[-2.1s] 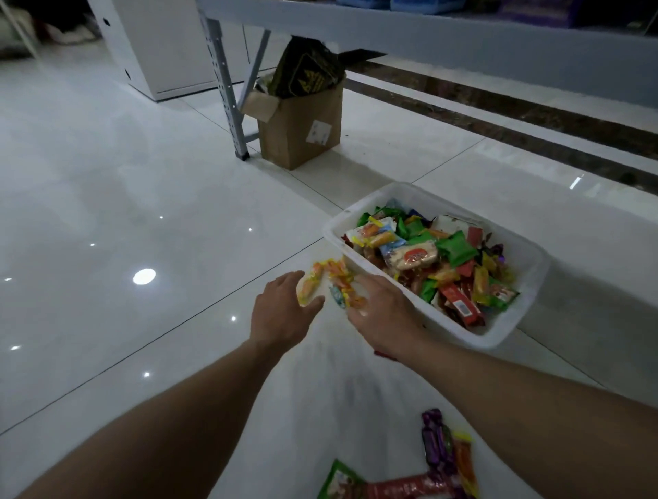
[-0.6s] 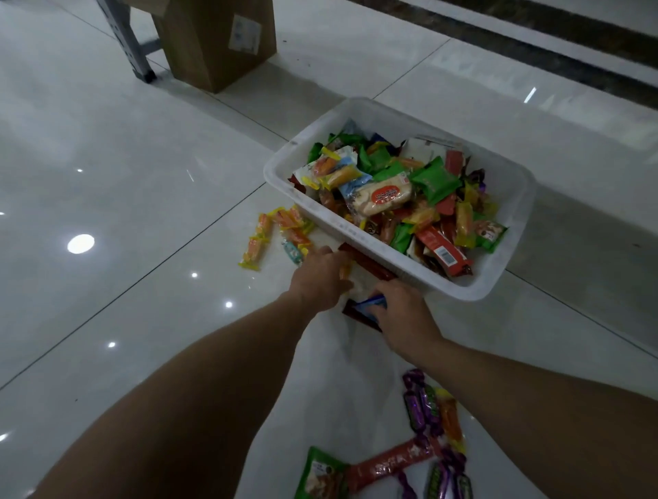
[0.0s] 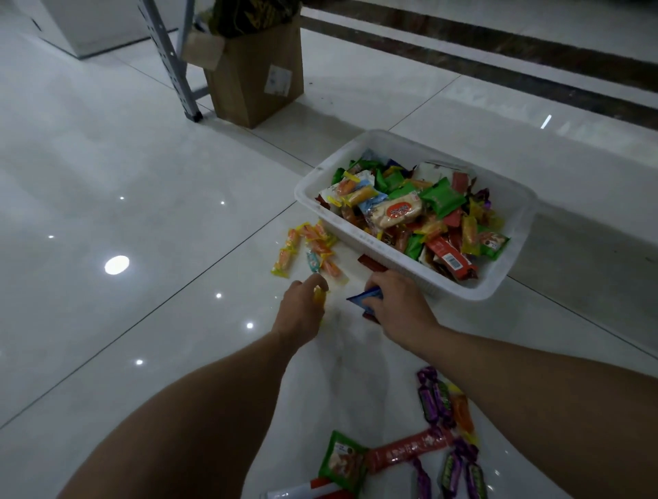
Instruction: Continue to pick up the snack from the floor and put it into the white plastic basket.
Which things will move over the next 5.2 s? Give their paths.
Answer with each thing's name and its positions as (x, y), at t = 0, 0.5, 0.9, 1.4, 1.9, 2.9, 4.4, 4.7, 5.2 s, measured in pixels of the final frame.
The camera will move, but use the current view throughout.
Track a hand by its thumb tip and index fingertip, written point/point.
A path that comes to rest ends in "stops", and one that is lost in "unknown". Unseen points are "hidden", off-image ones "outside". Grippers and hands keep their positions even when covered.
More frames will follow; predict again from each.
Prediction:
blue snack packet: (365, 298) (405, 217) (457, 184) (423, 172) (424, 175) (426, 180) stops
orange candy in yellow wrapper: (320, 295) (337, 231) (407, 202) (394, 235) stops
orange candy in yellow wrapper: (284, 259) (284, 259) (284, 259) (284, 259) (284, 259) (284, 259) (275, 220) (314, 190) (368, 157)
orange candy in yellow wrapper: (320, 248) hidden hidden hidden hidden (321, 253) (324, 222) (364, 181) (399, 157)
left hand: (321, 297)/(328, 286) (346, 232)/(351, 216) (404, 206)/(399, 180) (399, 227)/(392, 200) (373, 204)/(354, 183) (267, 238)/(250, 219) (280, 226)/(283, 212) (323, 199)/(323, 180) (372, 159)/(375, 142)
right hand: (366, 296)/(367, 295) (404, 214)/(406, 211) (460, 178)/(465, 176) (432, 167)/(433, 157) (408, 171)/(412, 146) (305, 259)/(312, 241) (309, 223)/(312, 212) (358, 185)/(367, 175) (392, 161)/(402, 157)

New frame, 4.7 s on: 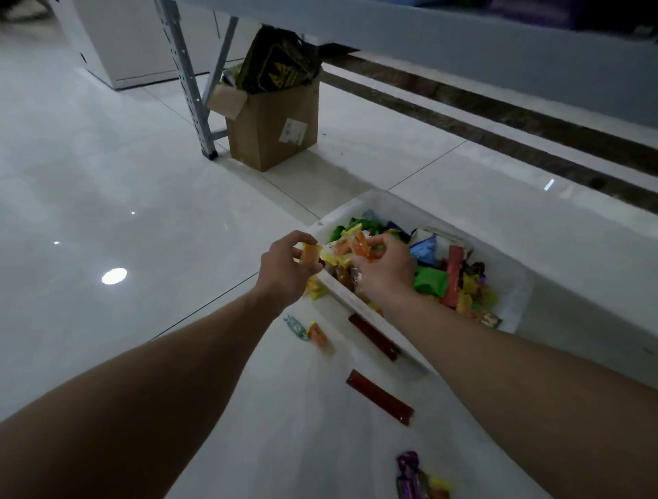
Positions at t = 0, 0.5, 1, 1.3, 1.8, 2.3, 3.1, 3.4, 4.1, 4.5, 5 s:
orange candy in yellow wrapper: (309, 253) (367, 221) hidden hidden hidden hidden hidden hidden hidden hidden hidden
orange candy in yellow wrapper: (361, 245) (398, 223) (381, 229) stops
small teal candy: (296, 327) (296, 327) (296, 327) (296, 327) (296, 327) (296, 327) (261, 323) (267, 284) (352, 236) (352, 239) (351, 243)
orange candy in yellow wrapper: (319, 335) (319, 335) (319, 335) (319, 335) (319, 335) (322, 327) (324, 327) (327, 292) (394, 232) hidden hidden
left hand: (318, 262)/(319, 245) (371, 224)/(375, 208) (355, 220)/(350, 201) (304, 240)/(296, 218) (261, 309)/(257, 287) (276, 320)/(272, 303) (272, 333)/(267, 318) (278, 296)/(275, 273) (359, 245)/(359, 224) (348, 237)/(346, 223) (281, 277)/(277, 251)
right hand: (353, 253)/(363, 244) (390, 228)/(400, 225) (391, 230)/(393, 228) (325, 244)/(336, 229) (304, 323)/(316, 304) (318, 326)/(323, 322) (315, 328)/(320, 321) (316, 294)/(322, 286) (391, 233)/(392, 232) (392, 235)/(396, 228) (307, 265)/(318, 247)

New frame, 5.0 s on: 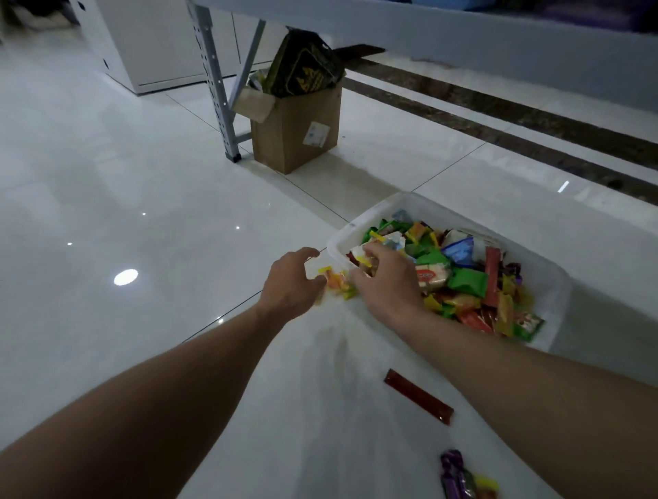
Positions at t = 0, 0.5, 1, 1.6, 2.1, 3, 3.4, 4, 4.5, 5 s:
orange candy in yellow wrapper: (316, 290) (316, 290) (316, 290) (316, 288) (336, 278) (321, 324) (308, 322) (398, 248) (422, 235) (419, 236)
dark red stick packet: (412, 336) (412, 336) (412, 336) (373, 324) (363, 321) (365, 334) (358, 327) (447, 243) (478, 233) (442, 244)
left hand: (323, 277)/(317, 252) (303, 309)/(296, 282) (320, 313)/(315, 288) (328, 295)/(317, 272) (333, 288)/(332, 263) (316, 330)/(322, 316) (308, 328)/(311, 316) (416, 253)/(402, 222) (432, 240)/(426, 215) (409, 248)/(402, 227)
right hand: (352, 265)/(360, 247) (355, 332)/(373, 309) (378, 349)/(392, 324) (374, 338)/(378, 326) (363, 334)/(365, 324) (362, 351)/(365, 339) (352, 333)/(359, 323) (435, 252)/(448, 246) (467, 241)/(485, 234) (467, 242)/(481, 228)

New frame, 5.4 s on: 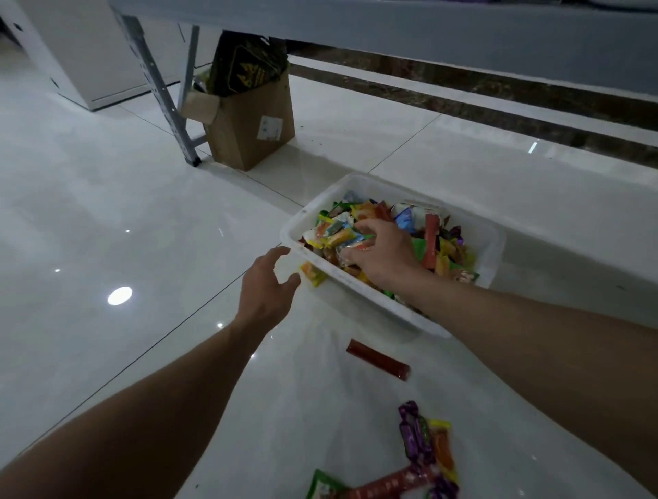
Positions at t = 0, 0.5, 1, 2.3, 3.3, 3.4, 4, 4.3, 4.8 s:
dark red stick packet: (378, 360) (375, 354) (371, 348) (339, 318) (342, 310) (337, 306) (362, 239) (391, 220) (382, 219)
orange candy in yellow wrapper: (313, 274) (313, 274) (313, 274) (303, 299) (305, 315) (300, 314) (326, 233) (361, 213) (361, 213)
left hand: (299, 273)/(288, 247) (279, 296)/(271, 273) (279, 310)/(277, 289) (309, 302)/(305, 291) (302, 317)/(302, 304) (299, 319)/(296, 304) (330, 245)/(318, 223) (355, 219)/(349, 202) (362, 212)/(349, 203)
right hand: (342, 247)/(355, 221) (319, 338)/(333, 309) (371, 358)/(372, 346) (334, 322)/(333, 320) (335, 317)/(335, 315) (329, 315)/(331, 314) (354, 239)/(361, 235) (392, 220)/(391, 213) (388, 197)/(398, 190)

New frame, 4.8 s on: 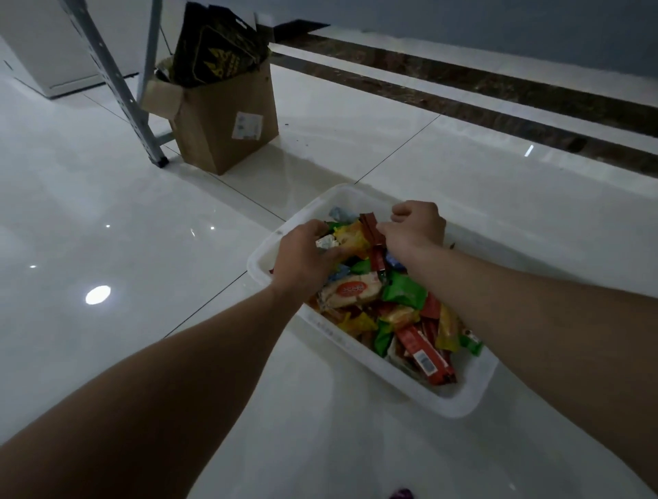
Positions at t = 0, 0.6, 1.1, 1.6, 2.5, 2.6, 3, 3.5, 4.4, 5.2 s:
dark red stick packet: (374, 243) (377, 223) stops
purple wrapped candy: outside outside outside outside outside outside outside (407, 434) (385, 288) (380, 316)
purple and orange candy pair: outside outside outside outside outside outside outside (544, 413) (462, 274) hidden
left hand: (349, 242)/(334, 228) (293, 318)/(277, 284) (343, 482)/(326, 421) outside/(332, 467) outside outside outside/(385, 471) (424, 396)/(424, 364) (389, 294)/(390, 267) (361, 458)/(342, 399)
right hand: (383, 222)/(395, 213) (342, 308)/(361, 266) outside/(455, 468) outside outside outside outside/(455, 464) (493, 406)/(487, 372) (460, 276)/(469, 262) (447, 468)/(452, 405)

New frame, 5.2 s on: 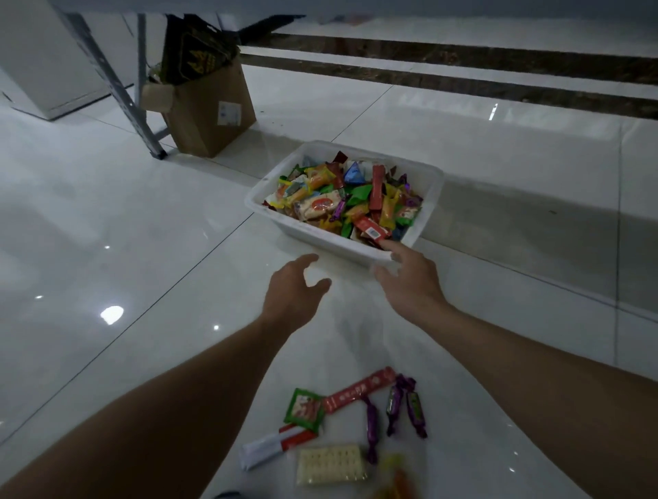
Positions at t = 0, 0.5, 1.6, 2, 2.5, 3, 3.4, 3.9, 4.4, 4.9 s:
long light red sachet: (359, 390) (359, 390) (366, 384) (353, 356) (341, 292) (350, 211) (371, 188) (358, 188) (367, 190) (367, 190)
pair of purple candies: (405, 405) (405, 405) (404, 351) (404, 340) (385, 275) (395, 222) (401, 186) (392, 178) (408, 190) (408, 190)
left hand: (330, 276)/(316, 252) (357, 334)/(343, 306) (363, 397)/(358, 363) (349, 370)/(353, 336) (342, 298)/(337, 264) (352, 221)/(345, 195) (360, 182)/(352, 164) (351, 182)/(339, 171) (302, 199)/(289, 182) (214, 336)/(197, 320)
right hand: (376, 262)/(379, 234) (383, 392)/(411, 351) (397, 356)/(398, 337) (395, 341)/(396, 322) (371, 268)/(379, 245) (382, 210)/(394, 194) (390, 172)/(400, 160) (387, 177)/(391, 162) (336, 208)/(349, 189) (256, 319)/(284, 293)

